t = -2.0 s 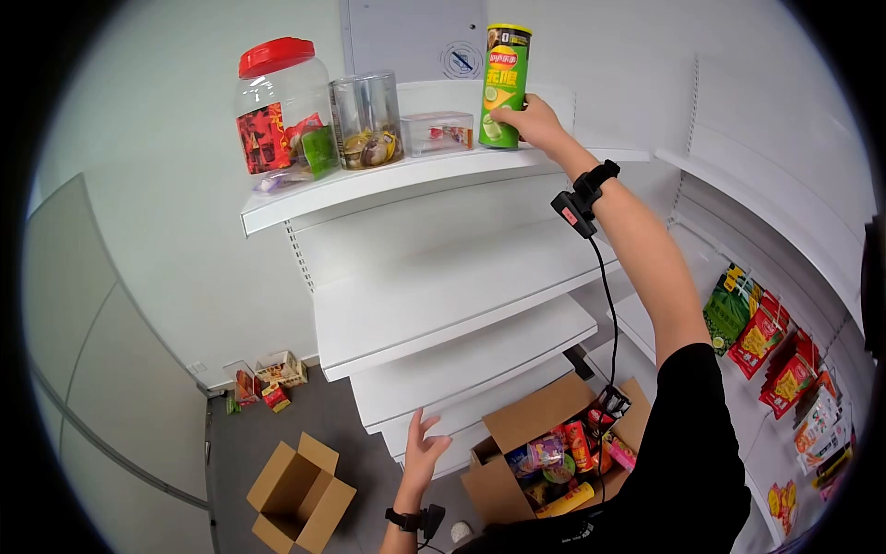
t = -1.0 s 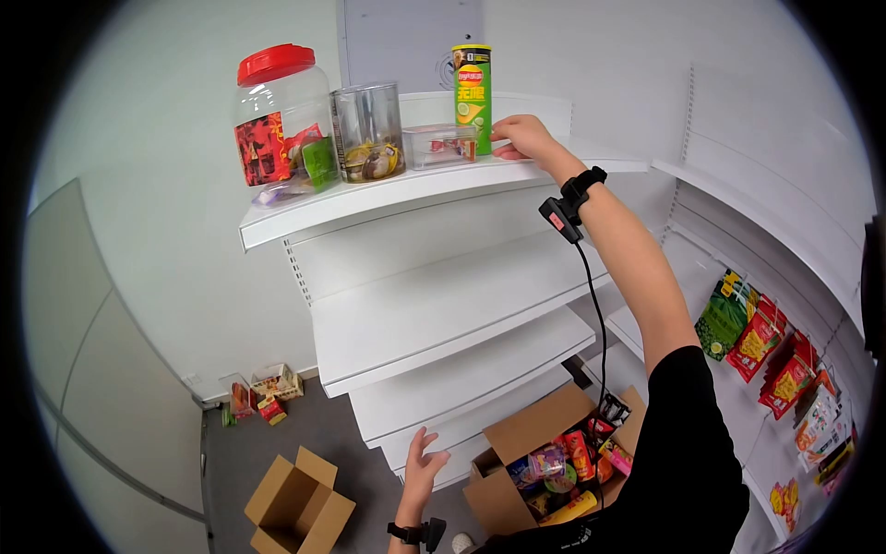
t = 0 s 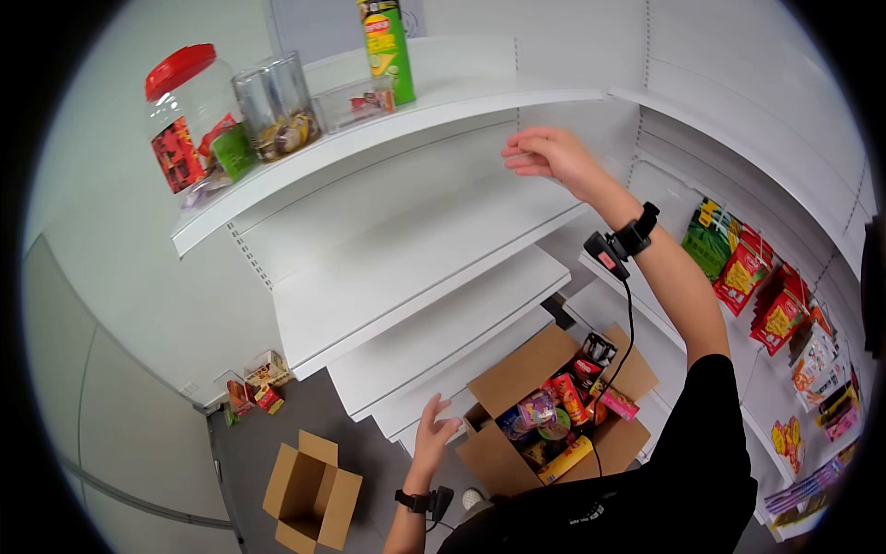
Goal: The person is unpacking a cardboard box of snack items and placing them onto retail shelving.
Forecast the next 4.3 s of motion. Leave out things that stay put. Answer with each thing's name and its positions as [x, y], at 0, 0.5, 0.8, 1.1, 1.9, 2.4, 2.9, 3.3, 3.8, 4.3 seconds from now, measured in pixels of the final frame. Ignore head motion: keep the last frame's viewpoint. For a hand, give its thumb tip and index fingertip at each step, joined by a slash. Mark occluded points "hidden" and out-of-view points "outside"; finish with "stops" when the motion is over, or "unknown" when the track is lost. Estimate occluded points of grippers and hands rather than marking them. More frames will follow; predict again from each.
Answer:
pink Lay's chip can: [615, 400] [615, 400] [615, 400] [615, 400] [615, 400] [616, 401] [612, 376] [546, 360] [494, 349] [510, 348]
left hand: [455, 420]/[439, 396] [478, 427]/[463, 405] [488, 433]/[476, 413] [502, 431]/[488, 414] [544, 426]/[525, 416] [553, 420]/[537, 408] [545, 421]/[534, 403] [554, 401]/[543, 378] [525, 383]/[517, 364] [526, 395]/[523, 367]
right hand: [525, 140]/[511, 145] [610, 264]/[600, 267] [634, 323]/[626, 327] [645, 372]/[639, 375] [633, 410]/[632, 412] [630, 416]/[629, 419] [636, 402]/[635, 403] [586, 389]/[583, 388] [542, 391]/[539, 394] [547, 382]/[546, 368]

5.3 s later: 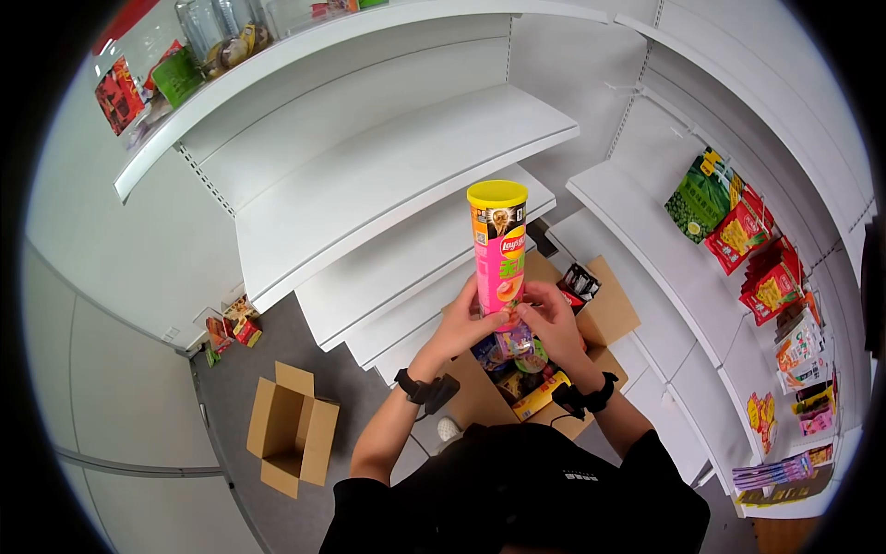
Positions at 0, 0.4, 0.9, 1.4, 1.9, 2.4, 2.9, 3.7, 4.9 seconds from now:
pink Lay's chip can: [500, 253] [500, 245] [495, 227] outside outside outside outside outside outside
left hand: [505, 317]/[493, 270] [496, 309]/[485, 269] [492, 310]/[470, 257] [461, 311]/[432, 265] [429, 325]/[399, 288] [411, 333]/[381, 299] [404, 335]/[376, 303] [431, 333]/[410, 301] [443, 364]/[436, 351]
right hand: [520, 309]/[524, 285] [497, 304]/[511, 271] [493, 283]/[504, 249] outside outside outside outside outside [621, 279]/[614, 281]

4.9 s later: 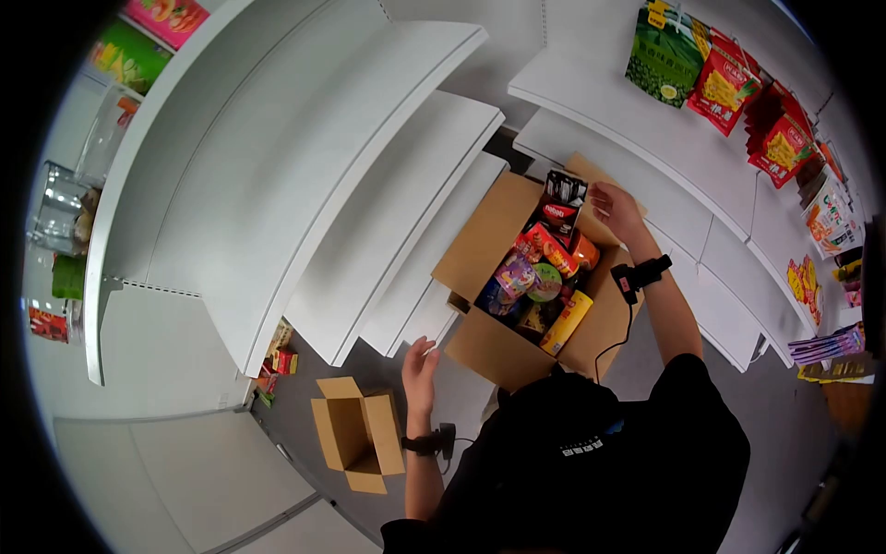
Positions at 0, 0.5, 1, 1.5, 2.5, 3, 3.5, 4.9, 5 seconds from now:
red Lay's chip can: [552, 249] [552, 249] [552, 249] [552, 249] [555, 240] [569, 223] [571, 209] [436, 215] [432, 214]
left hand: [434, 353]/[425, 339] [438, 349]/[430, 339] [448, 360]/[439, 354] [468, 357]/[455, 354] [491, 333]/[478, 329] [492, 333]/[482, 326] [485, 324]/[479, 311] [457, 289]/[432, 247] [457, 287]/[431, 245]
right hand: [601, 183]/[593, 187] [584, 224]/[582, 227] [562, 224]/[560, 228] [575, 256]/[575, 262] [580, 242]/[579, 251] [579, 224]/[588, 229] [590, 202]/[602, 194] [438, 283]/[446, 209] [434, 287]/[438, 212]

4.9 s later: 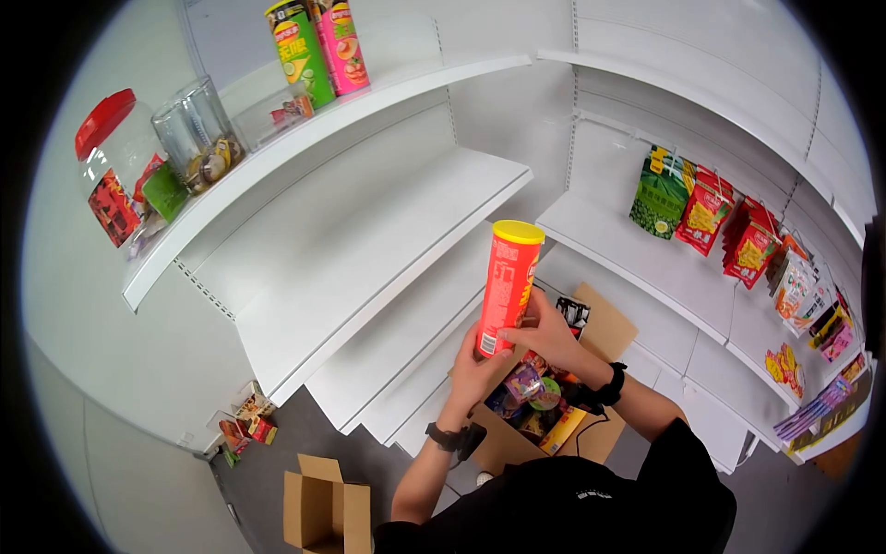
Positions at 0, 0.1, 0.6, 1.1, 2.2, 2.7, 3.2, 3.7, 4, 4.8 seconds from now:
red Lay's chip can: [508, 288] [506, 287] [486, 164] [417, 14] [389, 26] [377, 31] [368, 31] stops
left hand: [506, 351]/[490, 319] [507, 349]/[489, 318] [480, 362]/[460, 331] [444, 391]/[419, 367] [429, 398]/[410, 380] [431, 396]/[413, 379] [430, 400]/[411, 382] [429, 402]/[410, 385] [441, 403]/[424, 385] [481, 406]/[467, 390]
right hand: [505, 332]/[514, 286] [503, 334]/[509, 287] [487, 212]/[490, 168] [401, 42]/[428, 22] [386, 50]/[416, 39] [376, 52]/[400, 51] [367, 55]/[384, 61] [368, 56]/[381, 68] [404, 52]/[414, 63] [550, 200]/[538, 207]

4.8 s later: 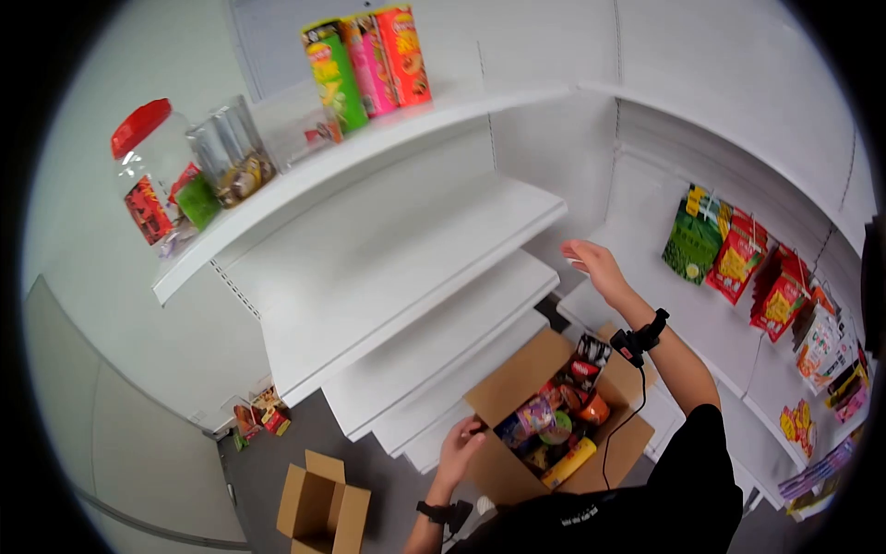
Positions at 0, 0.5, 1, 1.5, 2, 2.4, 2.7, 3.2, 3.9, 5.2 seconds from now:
yellow Lay's chip can: [569, 463] [569, 463] [569, 463] [569, 463] [569, 463] [573, 457] [573, 457] [565, 459] [555, 398] [507, 351]
left hand: [481, 437]/[472, 418] [493, 448]/[486, 432] [488, 445]/[482, 435] [502, 445]/[495, 436] [510, 441]/[501, 433] [508, 446]/[500, 436] [510, 447]/[505, 438] [476, 452]/[473, 444] [462, 448]/[465, 436] [499, 409]/[483, 372]
right hand: [575, 242]/[564, 246] [619, 353]/[602, 361] [611, 416]/[598, 426] [614, 432]/[605, 441] [590, 441]/[591, 441] [587, 444]/[595, 442] [583, 445]/[592, 445] [566, 456]/[577, 455] [593, 398]/[607, 407] [523, 358]/[528, 338]

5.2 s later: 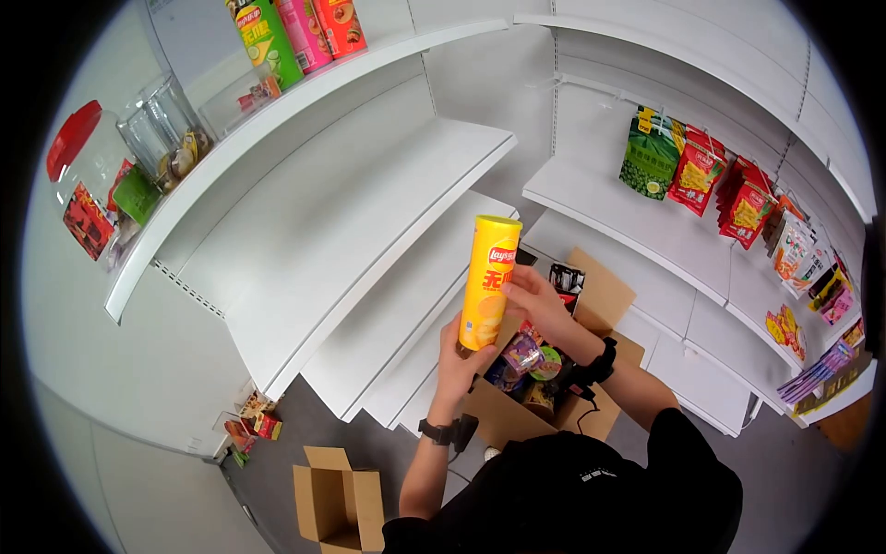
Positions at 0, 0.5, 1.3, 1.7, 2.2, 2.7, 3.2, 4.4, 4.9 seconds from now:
yellow Lay's chip can: [489, 281] [491, 250] [512, 71] outside outside outside outside outside outside
left hand: [491, 347]/[466, 312] [499, 316]/[459, 284] [472, 321]/[444, 292] [451, 331]/[431, 308] [429, 356]/[404, 339] [425, 362]/[402, 347] [430, 358]/[407, 344] [419, 376]/[402, 362] [427, 379]/[408, 365]
right hand: [507, 285]/[506, 266] [487, 286]/[492, 256] [507, 111]/[510, 82] [445, 5]/outside [381, 8]/outside [391, 9]/outside [398, 11]/[402, 5] [372, 11]/[382, 16] [394, 4]/[401, 17]

